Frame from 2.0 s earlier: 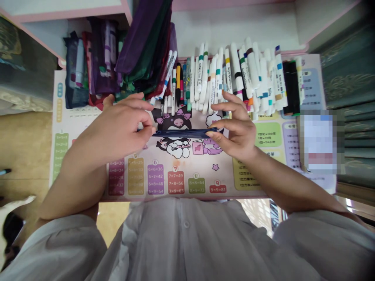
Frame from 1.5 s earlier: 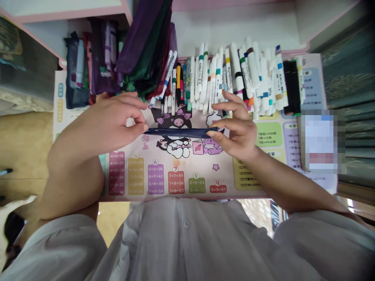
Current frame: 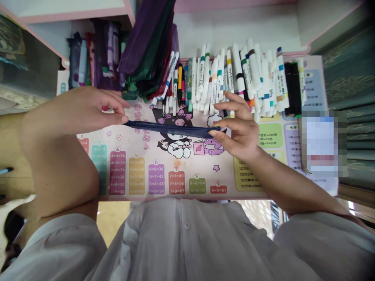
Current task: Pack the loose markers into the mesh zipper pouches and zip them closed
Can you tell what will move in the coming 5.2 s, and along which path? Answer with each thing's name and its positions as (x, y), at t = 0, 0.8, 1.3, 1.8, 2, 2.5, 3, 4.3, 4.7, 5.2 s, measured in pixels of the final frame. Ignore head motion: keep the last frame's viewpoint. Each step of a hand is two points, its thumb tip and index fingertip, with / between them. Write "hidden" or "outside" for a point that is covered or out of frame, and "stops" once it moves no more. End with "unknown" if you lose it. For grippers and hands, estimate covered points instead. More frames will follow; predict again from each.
navy mesh zipper pouch: (175, 130) (173, 130) (172, 130) (174, 133) (175, 141) (155, 157) (165, 155) (167, 155) (169, 157) (172, 158)
white marker with olive green band: hidden hidden hidden hidden hidden hidden hidden hidden (181, 132) (172, 136)
left hand: (128, 118)/(123, 122) (130, 116)/(118, 122) (125, 116)/(114, 122) (127, 124)/(126, 126) (150, 146)/(150, 146) (148, 152)/(145, 160) (156, 148)/(156, 156) (160, 148)/(159, 153) (161, 146)/(161, 152) (166, 149)/(165, 154)
right hand: (209, 133)/(211, 132) (209, 133)/(211, 132) (208, 134)/(210, 132) (207, 134)/(209, 132) (209, 137)/(208, 135) (179, 123)/(184, 108) (172, 142)/(177, 148) (198, 81)/(205, 83) (195, 156)/(205, 167) (172, 153)/(179, 160)

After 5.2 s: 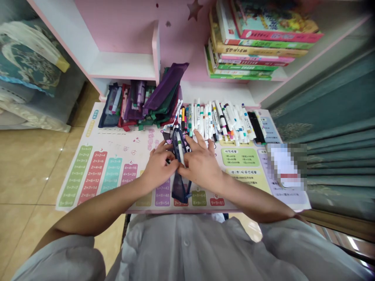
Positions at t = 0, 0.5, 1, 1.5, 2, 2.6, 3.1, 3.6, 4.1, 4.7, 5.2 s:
white marker with blue band: hidden hidden hidden (175, 122) (192, 110) (181, 160) (179, 161) (179, 161) (179, 161) hidden hidden
left hand: (175, 161)/(175, 165) (172, 152)/(171, 161) (172, 154)/(169, 164) stops
right hand: (180, 164)/(186, 170) (178, 162)/(183, 165) (179, 114)/(180, 116) (175, 113)/(181, 108) (191, 115)/(190, 123) (179, 160)/(184, 167) (184, 125)/(185, 128) (164, 113)/(174, 112) (161, 120)/(175, 108) (159, 117)/(174, 107) unknown

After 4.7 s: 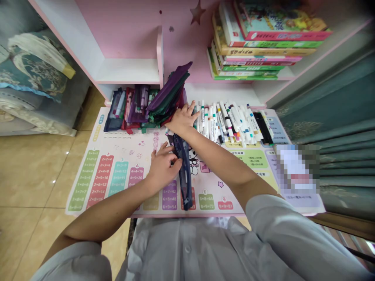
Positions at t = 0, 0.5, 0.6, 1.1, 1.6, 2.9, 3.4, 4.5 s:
white marker with dark blue band: hidden hidden (181, 112) (192, 118) (189, 152) (187, 163) stops
white marker with mint green band: hidden hidden hidden hidden hidden hidden (195, 114) (195, 153)

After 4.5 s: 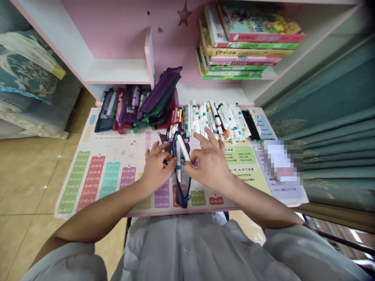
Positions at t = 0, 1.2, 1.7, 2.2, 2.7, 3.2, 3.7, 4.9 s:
white marker with teal band: hidden hidden (194, 115) (190, 139) (182, 156) stops
right hand: (189, 161)/(194, 167) (192, 117)/(197, 116) (189, 116)/(195, 116) (197, 153)/(201, 162) (182, 164)/(183, 165) (186, 143)/(190, 149) (185, 124)/(190, 122) (195, 151)/(201, 159)

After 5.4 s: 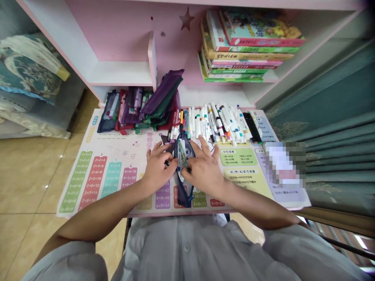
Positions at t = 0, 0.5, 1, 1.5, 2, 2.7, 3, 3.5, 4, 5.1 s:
white marker with black lettering: hidden hidden hidden (201, 117) (190, 164) (180, 159) stops
black marker with yellow cap: (182, 121) (182, 121) (182, 121) (182, 121) (182, 121) (182, 121) (182, 121) (181, 118) (183, 118) (184, 157)
right hand: (185, 166)/(188, 169) (183, 163)/(187, 166) (187, 128)/(193, 126) (191, 131)/(194, 132) (198, 178)/(200, 184) (188, 149)/(190, 155) (183, 128)/(186, 128) (177, 126)/(184, 119) (177, 125)/(183, 118) (197, 159)/(191, 161)

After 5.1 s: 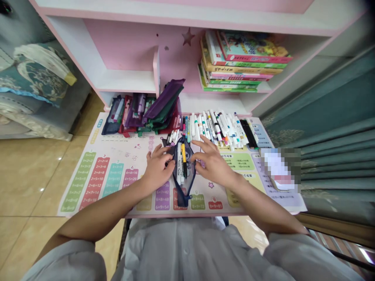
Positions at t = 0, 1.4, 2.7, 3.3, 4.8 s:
navy mesh zipper pouch: (184, 171) (174, 155) (186, 157) (184, 160) (180, 158)
left hand: (172, 161)/(173, 164) (156, 156)/(157, 156) (157, 160)/(156, 161) (159, 161)/(156, 161) (156, 158)/(152, 160)
right hand: (197, 162)/(191, 163) (188, 159)/(190, 161) (160, 151)/(161, 158) (162, 152)/(164, 159) (169, 150)/(172, 158)

